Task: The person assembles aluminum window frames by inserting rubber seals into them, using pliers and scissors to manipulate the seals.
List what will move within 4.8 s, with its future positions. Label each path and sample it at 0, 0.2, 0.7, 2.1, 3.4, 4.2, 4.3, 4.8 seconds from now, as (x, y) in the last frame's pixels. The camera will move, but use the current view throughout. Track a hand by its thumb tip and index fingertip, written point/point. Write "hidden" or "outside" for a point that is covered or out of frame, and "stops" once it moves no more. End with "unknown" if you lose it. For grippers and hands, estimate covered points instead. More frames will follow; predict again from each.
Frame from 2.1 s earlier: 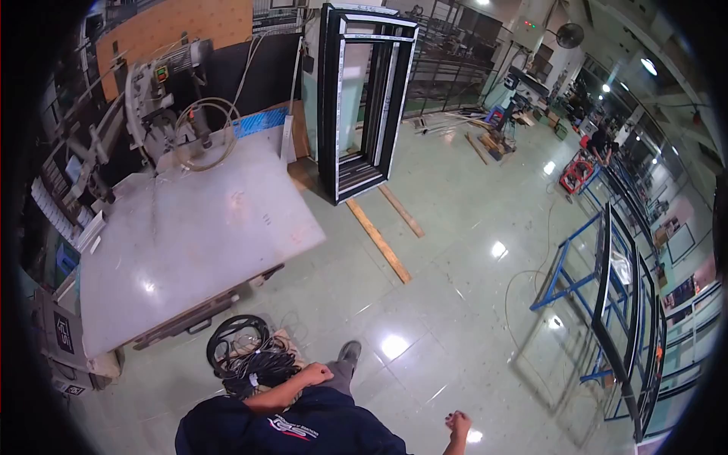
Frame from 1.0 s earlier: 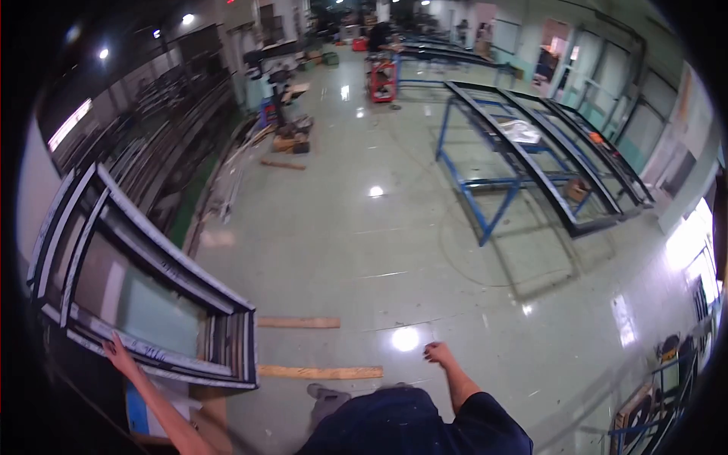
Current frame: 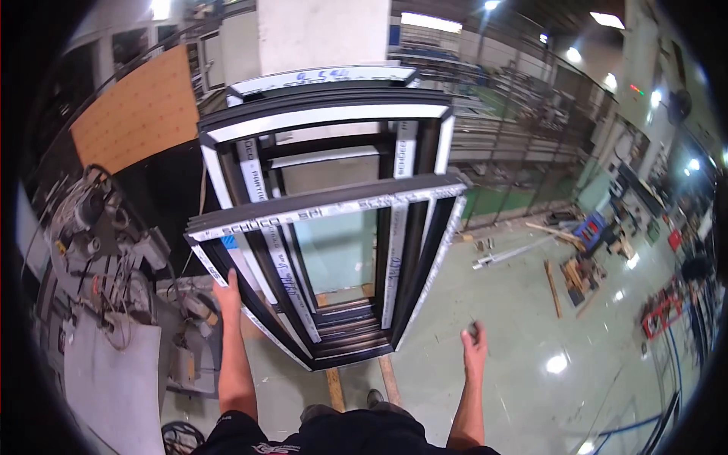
black window frame with Schuco-printed tape: (336, 282) (336, 291) (330, 290) (202, 388) (169, 425) (231, 331) (247, 315) (333, 265)
dark window frame with plain white film: (336, 233) (336, 233) (336, 233) (343, 206) (437, 252) (559, 330) (563, 337) (578, 359)
left hand: (232, 271)/(226, 265) (233, 286)/(227, 283) (258, 244)/(292, 204) (91, 417)/(79, 374) unknown
right hand: (465, 333)/(477, 322) (452, 264)/(476, 238) (451, 248)/(447, 246) (349, 101)/(338, 104) (576, 165)/(557, 113) (651, 238)/(633, 182) (652, 240)/(635, 186) (651, 247)/(637, 201)

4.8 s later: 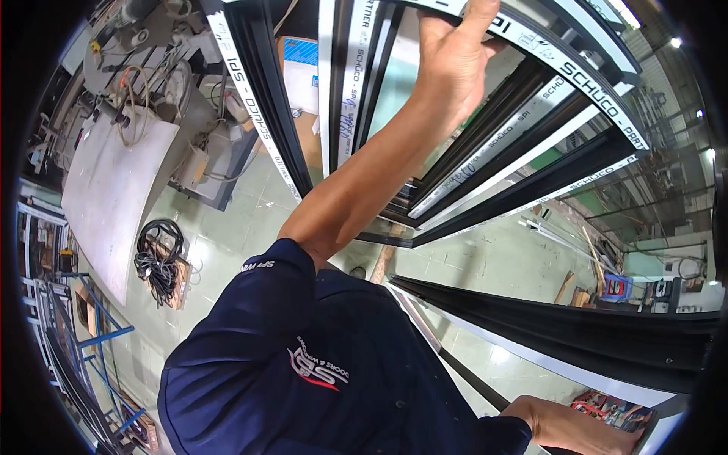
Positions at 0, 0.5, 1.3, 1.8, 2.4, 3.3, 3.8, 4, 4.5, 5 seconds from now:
black window frame with Schuco-printed tape: (415, 131) (428, 135) (433, 116) (446, 124) stops
dark window frame with plain white film: (540, 392) (538, 386) (544, 375) (506, 364) (153, 408) hidden hidden (113, 399) (92, 386) hidden
left hand: outside/(511, 17) (497, 17)/(511, 27) outside/(474, 3) (427, 232)/(444, 219) (202, 347)/(178, 320) (127, 430)/(123, 428) (138, 441)/(135, 438) (143, 440)/(139, 437) (143, 441)/(137, 437) outside

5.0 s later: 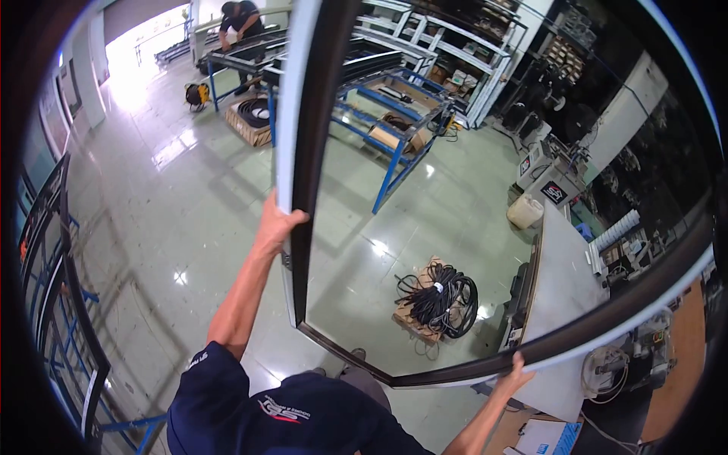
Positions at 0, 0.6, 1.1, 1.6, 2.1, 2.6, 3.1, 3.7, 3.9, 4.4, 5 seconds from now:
dark window frame with plain white film: (466, 199) (486, 82) (457, 51) (469, 46) (447, 43) (421, 48) (424, 53) (405, 69) (402, 72) (402, 80) (402, 81)
left hand: (304, 214)/(297, 192) (314, 118)/(304, 110) (365, 95)/(359, 94) (411, 91)/(406, 90) (423, 90)/(416, 89) (421, 95)/(420, 96) (434, 86)/(431, 89) (432, 98)/(431, 100) (432, 97)/(430, 100) (436, 97)/(434, 100) (436, 103)/(435, 108)
right hand: (518, 354)/(529, 347) (577, 124)/(582, 115) (529, 78)/(536, 72) (518, 39)/(524, 33) (479, 25)/(482, 17) (441, 25)/(440, 17) (421, 24)/(415, 19) (397, 38)/(389, 32) (393, 44)/(385, 39) (389, 56)/(381, 53) (387, 67)/(380, 64)

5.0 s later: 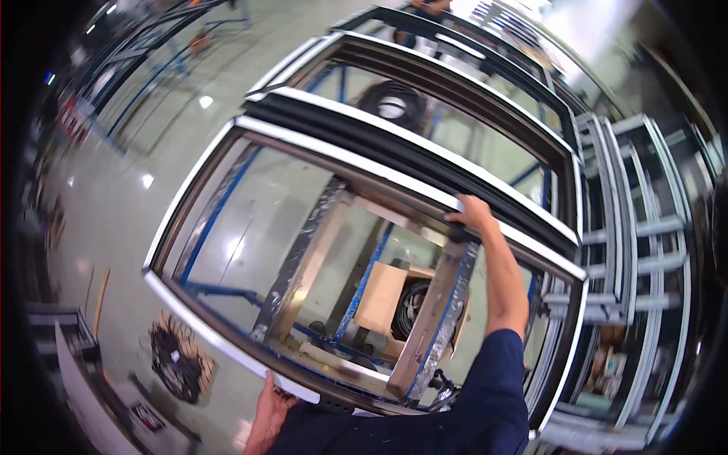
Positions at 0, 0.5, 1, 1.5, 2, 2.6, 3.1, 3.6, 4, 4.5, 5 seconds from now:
dark window frame with plain white film: (364, 273) (385, 287) (400, 307) (417, 324) (423, 332) (429, 345) (432, 347) (432, 352) (418, 347) (396, 340) (375, 312)
yellow and black pliers: hidden hidden hidden hidden hidden outside (475, 431) (462, 426) (455, 438) (446, 454) outside
left hand: (266, 374)/(284, 373) (255, 363)/(277, 366) (260, 358)/(279, 362) (268, 358)/(282, 363) (266, 368)/(282, 368) (259, 370)/(279, 371) (259, 372)/(279, 369) (262, 380)/(281, 376) (262, 379)/(281, 375) (267, 383)/(285, 384) (283, 360)/(295, 369)
right hand: (447, 219)/(458, 197) (441, 226)/(450, 207) (433, 250)/(439, 243) (500, 438)/(494, 437) (482, 415)/(480, 413) outside (465, 419)/(475, 429) (454, 420)/(464, 420) (452, 405)/(458, 404) (446, 418)/(443, 418) outside

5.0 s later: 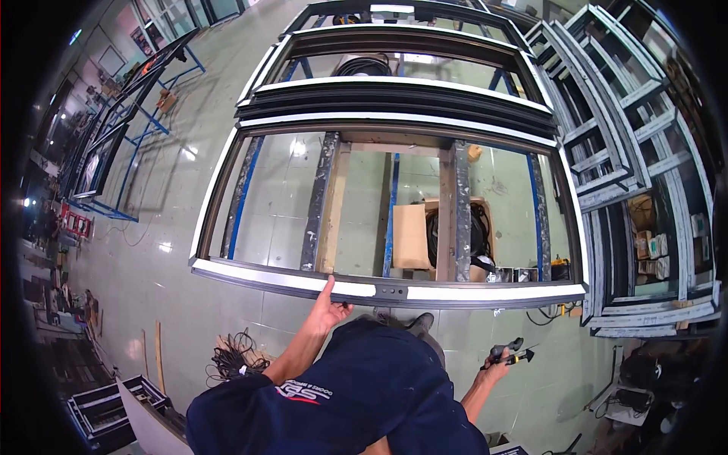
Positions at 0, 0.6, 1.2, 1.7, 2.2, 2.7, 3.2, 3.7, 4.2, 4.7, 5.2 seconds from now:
dark window frame with plain white film: (392, 205) (405, 211) (398, 205) (400, 195) (383, 190) (361, 191) (363, 202) (395, 209) (388, 237) stops
yellow and black pliers: (512, 358) (536, 349) (506, 269) (474, 231) (450, 215) (457, 212) (449, 200) (468, 215) (431, 213) (424, 207) (430, 211)
gray seal roller tool: (500, 353) (520, 342) (487, 277) (453, 250) (440, 248) (452, 245) (449, 228) (452, 230) (417, 232) (345, 204) (332, 213)
left hand: (329, 276)/(343, 286) (339, 276)/(350, 287) (338, 276)/(344, 286) (336, 277)/(346, 293) (392, 226)/(379, 219) (284, 271)/(274, 281) (285, 272)/(279, 277) (283, 273)/(267, 286) (416, 224)/(426, 227) (350, 213)/(338, 204) (338, 223)/(335, 204)
right hand: (508, 347)/(500, 347) (520, 341)/(516, 348) (483, 280)/(490, 284) (453, 250)/(459, 250) (435, 238)/(441, 235) (450, 234)/(455, 233) (446, 222)/(451, 223) (451, 237)/(457, 239) (420, 240)/(424, 240) (417, 231)/(423, 233) (423, 234)/(432, 235)

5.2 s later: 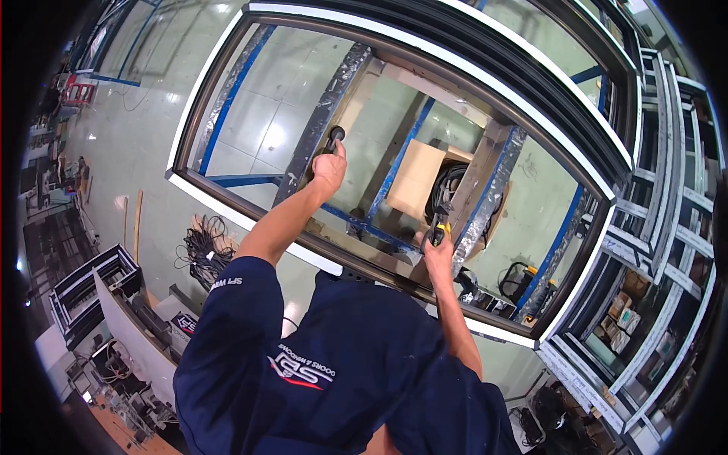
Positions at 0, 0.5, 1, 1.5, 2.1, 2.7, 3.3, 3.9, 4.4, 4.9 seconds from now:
yellow and black pliers: (440, 226) (435, 224) (440, 233) (469, 264) (493, 261) (473, 230) (472, 230) (477, 234) stops
black-handled scissors: hidden hidden (424, 231) (429, 241) (440, 245) (438, 240) (435, 248) (461, 284) hidden hidden
left hand: (331, 164)/(336, 140) (334, 166)/(337, 153) (426, 234)/(426, 231) (428, 228)/(429, 230) (437, 237)/(440, 227) (435, 244)/(436, 229) (426, 251)/(422, 232) (470, 314)/(473, 307) (528, 355)/(547, 338) (525, 340)/(544, 325)
right hand: (421, 232)/(431, 236) (416, 232)/(426, 237) (421, 238)/(434, 226) (458, 270)/(456, 270) (485, 263)/(485, 262) (479, 242)/(483, 227) (479, 247)/(496, 227) (519, 354)/(518, 348) (529, 343)/(527, 340) (535, 287)/(527, 287)

